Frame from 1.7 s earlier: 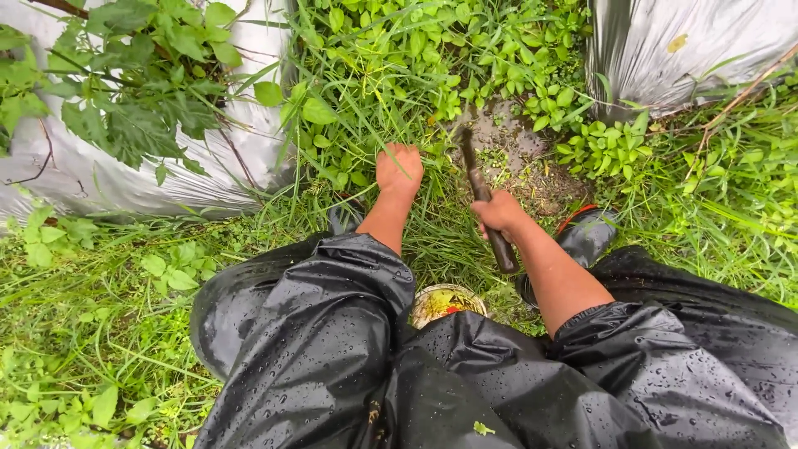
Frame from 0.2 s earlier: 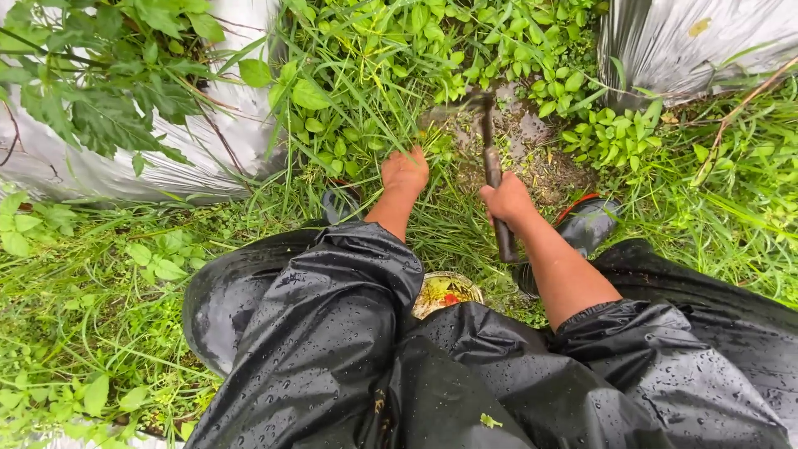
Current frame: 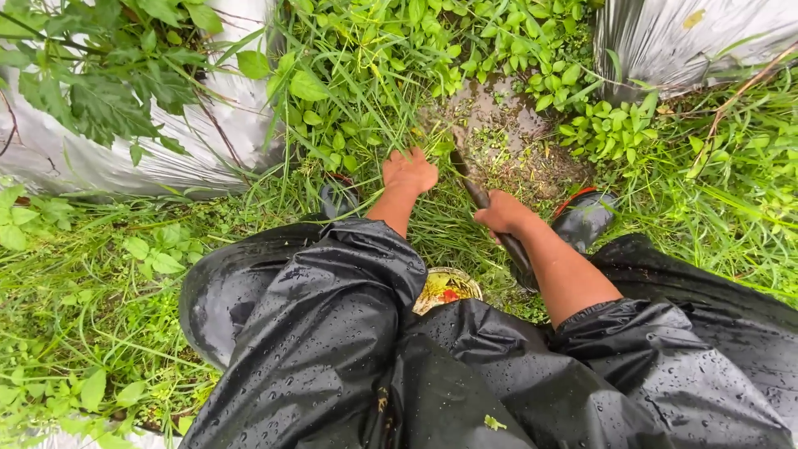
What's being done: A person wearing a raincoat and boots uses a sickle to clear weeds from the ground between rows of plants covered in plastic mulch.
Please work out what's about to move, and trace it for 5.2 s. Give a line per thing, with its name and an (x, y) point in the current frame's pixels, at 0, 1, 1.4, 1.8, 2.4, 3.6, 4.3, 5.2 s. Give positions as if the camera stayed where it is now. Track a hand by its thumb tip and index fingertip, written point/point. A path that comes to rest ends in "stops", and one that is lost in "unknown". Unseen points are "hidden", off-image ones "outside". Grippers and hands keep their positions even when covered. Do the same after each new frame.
sickle with dark wooden handle: (479, 197) (478, 221) (508, 171) (486, 180) (465, 177) (468, 193) (436, 190) (432, 167)
bunch of grass and weeds: (411, 150) (420, 172) (422, 196) (418, 203) (414, 199) (405, 202) (381, 205) (379, 189)
left hand: (429, 167)/(415, 154) (421, 191)/(424, 164) (417, 186)/(417, 186) (413, 201)/(415, 193) (408, 199)/(409, 198) (397, 203)/(401, 209) (371, 206)/(366, 193) (373, 192)/(369, 179)
right hand: (479, 217)/(483, 214) (488, 246)/(490, 234) (498, 194)/(504, 193) (478, 201)/(484, 201) (476, 206)/(481, 201) (470, 215)/(489, 223) (439, 206)/(452, 193) (432, 186)/(439, 184)

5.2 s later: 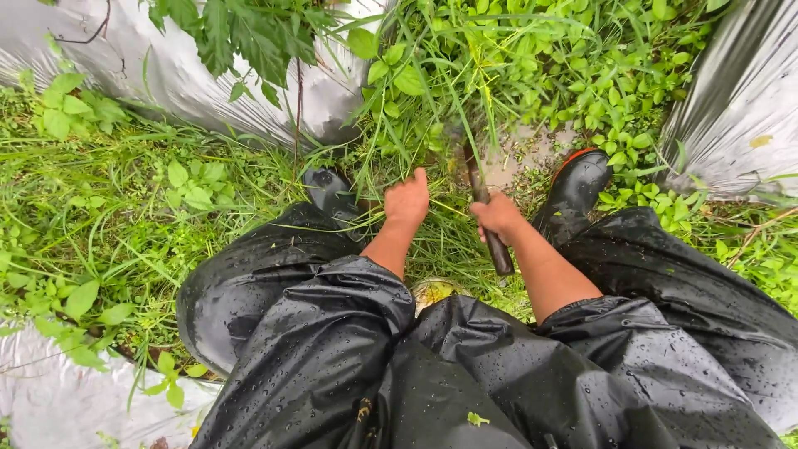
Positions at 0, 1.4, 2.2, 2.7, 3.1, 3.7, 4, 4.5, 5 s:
sickle with dark wooden handle: (480, 191) (472, 194) (461, 203) (460, 196) (477, 172) (483, 164) (477, 162) (485, 159) (464, 146)
bunch of grass and weeds: (425, 195) (413, 208) (416, 208) (414, 206) (415, 205) (420, 198) (418, 183) (408, 170) (409, 154)
left hand: (419, 196)/(419, 182) (405, 206)/(408, 173) (407, 207)/(410, 171) (404, 206)/(407, 171) (403, 203)/(407, 169) (401, 191)/(413, 159) (394, 171)/(400, 138) (404, 163)/(366, 136) (409, 155)/(387, 148)
right hand: (476, 208)/(481, 208) (477, 214)/(484, 212) (465, 222)/(472, 218) (467, 220)/(473, 211) (472, 192)/(478, 193) (474, 183)/(479, 186) (475, 190)/(481, 191) (484, 192)/(497, 183) (481, 176)/(489, 165)

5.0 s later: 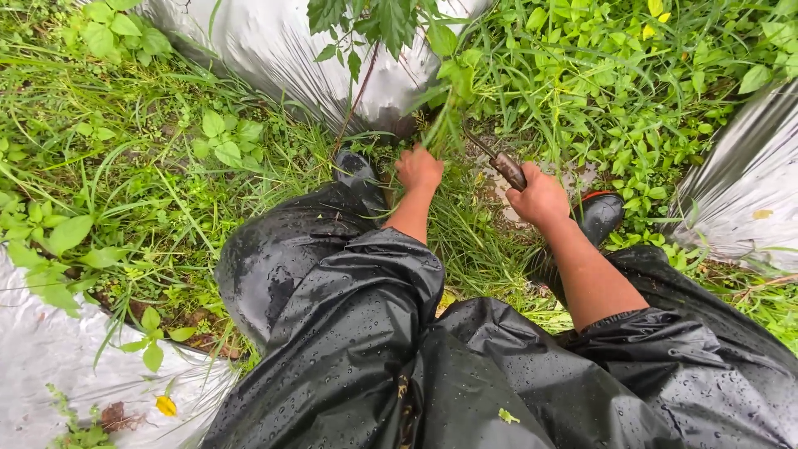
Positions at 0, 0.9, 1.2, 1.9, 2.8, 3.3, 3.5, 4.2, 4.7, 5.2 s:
sickle with dark wooden handle: (501, 162) (492, 155) (488, 147) (501, 131) (503, 165) (505, 172) (515, 182) (526, 180) (547, 161) (544, 158)
bunch of grass and weeds: (439, 160) (438, 161) (437, 157) (438, 158) (451, 175) (457, 167) (458, 166) (463, 170) (469, 160) (465, 126)
left hand: (440, 160)/(418, 150) (444, 160)/(409, 150) (445, 157)/(415, 156) (437, 166)/(432, 162) (448, 182)/(451, 173) (455, 165)/(446, 154) (450, 171)/(444, 154) (456, 180)/(455, 176) (471, 132)/(456, 138) (456, 96)/(454, 129)
right hand: (512, 193)/(520, 185) (510, 181)/(520, 173) (509, 169)/(518, 159) (527, 141)/(531, 146) (521, 180)/(527, 179) (512, 203)/(526, 191) (525, 212)/(536, 202) (536, 210)/(547, 198) (541, 197)/(552, 191) (534, 195)/(544, 189)

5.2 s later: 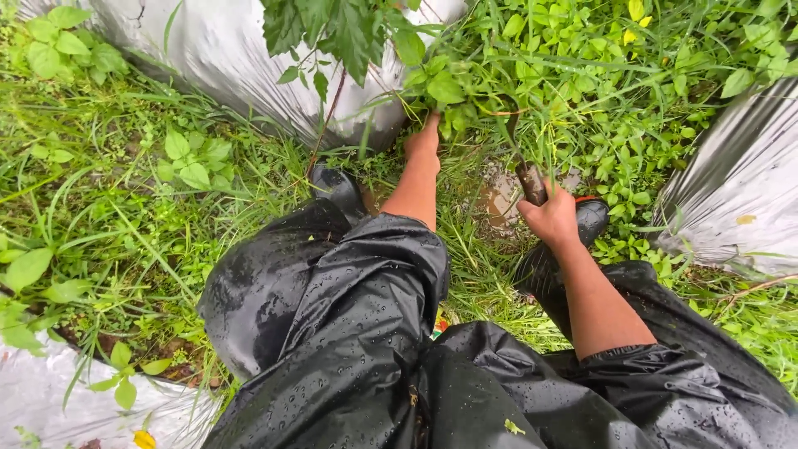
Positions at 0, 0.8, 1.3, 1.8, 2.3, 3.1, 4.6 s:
sickle with dark wooden handle: (527, 172) (485, 148) (504, 148) (480, 168) (526, 177) (492, 236) (522, 221)
bunch of grass and weeds: (446, 140) (428, 151) (423, 158) (423, 167) (449, 194) (438, 246) (457, 252)
left hand: (435, 109)/(435, 142) (431, 147)/(422, 150) (412, 153)/(422, 166) (423, 168)/(418, 170) (459, 182)/(445, 181) (434, 290)/(445, 245) (459, 279)/(460, 258)
right hand: (519, 211)/(529, 203) (501, 160)/(508, 154) (518, 169)/(526, 156) (494, 190)/(502, 179) (521, 212)/(530, 206) (496, 260)/(500, 249) (511, 224)/(509, 233)

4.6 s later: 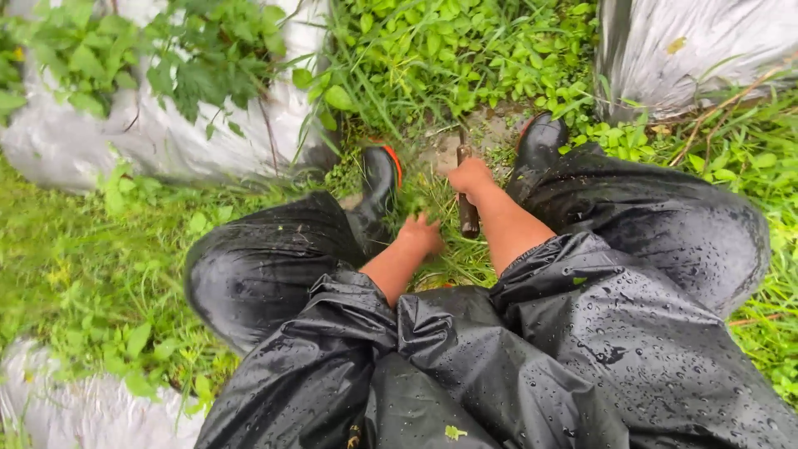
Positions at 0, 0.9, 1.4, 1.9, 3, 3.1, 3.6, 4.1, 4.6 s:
sickle with dark wooden handle: (465, 168) (502, 142) (476, 144) (496, 137) (473, 157) (488, 145) (474, 145) (481, 134) (482, 130)
left hand: (444, 245)/(442, 228) (422, 149)/(422, 136) (427, 129)/(427, 120) (429, 130)/(427, 125) (426, 145)/(429, 127) (423, 150)/(428, 134) (446, 116)/(474, 93) (444, 128)/(415, 94) (408, 121)/(411, 127)
right hand: (456, 176)/(461, 184) (487, 139)/(491, 149) (465, 148)/(471, 156) (484, 134)/(486, 142) (460, 165)/(472, 163) (477, 153)/(484, 157) (463, 162)/(469, 164) (469, 151)/(475, 155) (468, 146)/(474, 151)

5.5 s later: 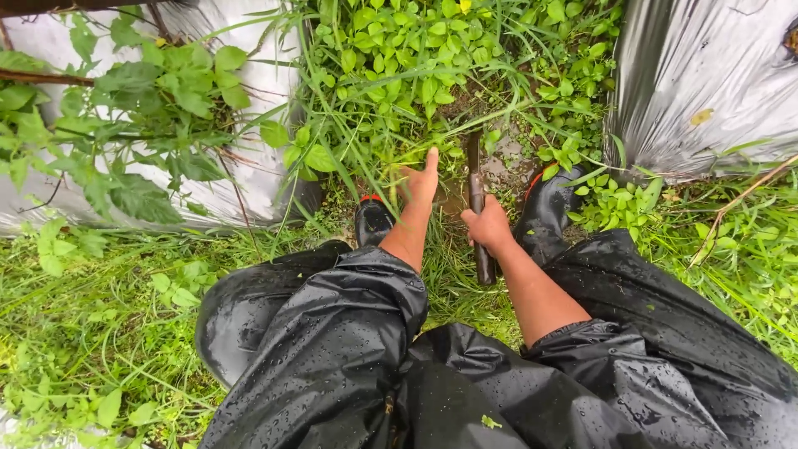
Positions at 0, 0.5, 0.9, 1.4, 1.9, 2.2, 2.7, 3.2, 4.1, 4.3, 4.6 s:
sickle with dark wooden handle: (476, 193) (473, 190) (480, 194) (476, 211) (487, 195) (456, 216) (468, 200) (468, 182) (478, 142) (501, 135) (494, 138)
bunch of grass and weeds: (401, 162) (408, 142) (407, 152) (405, 176) (386, 195) (374, 192) (376, 172) (388, 157) stops
left hand: (431, 145)/(399, 169) (429, 150)/(405, 155) (410, 160)/(394, 154) (413, 189)/(404, 192) (391, 206)/(387, 208) (394, 203)/(374, 191) (389, 191)/(383, 181) (400, 180)/(391, 167) (389, 185)/(384, 172) (391, 187)/(387, 173) (392, 177)/(387, 159)
right hand: (467, 212)/(473, 209) (466, 209)/(471, 209) (469, 210)/(473, 212) (470, 228)/(478, 226) (475, 213)/(481, 211) (450, 246)/(458, 235) (462, 219)/(465, 215) (458, 202)/(465, 198) (465, 159)/(474, 160) (477, 139)/(485, 147) (464, 156)/(477, 158)

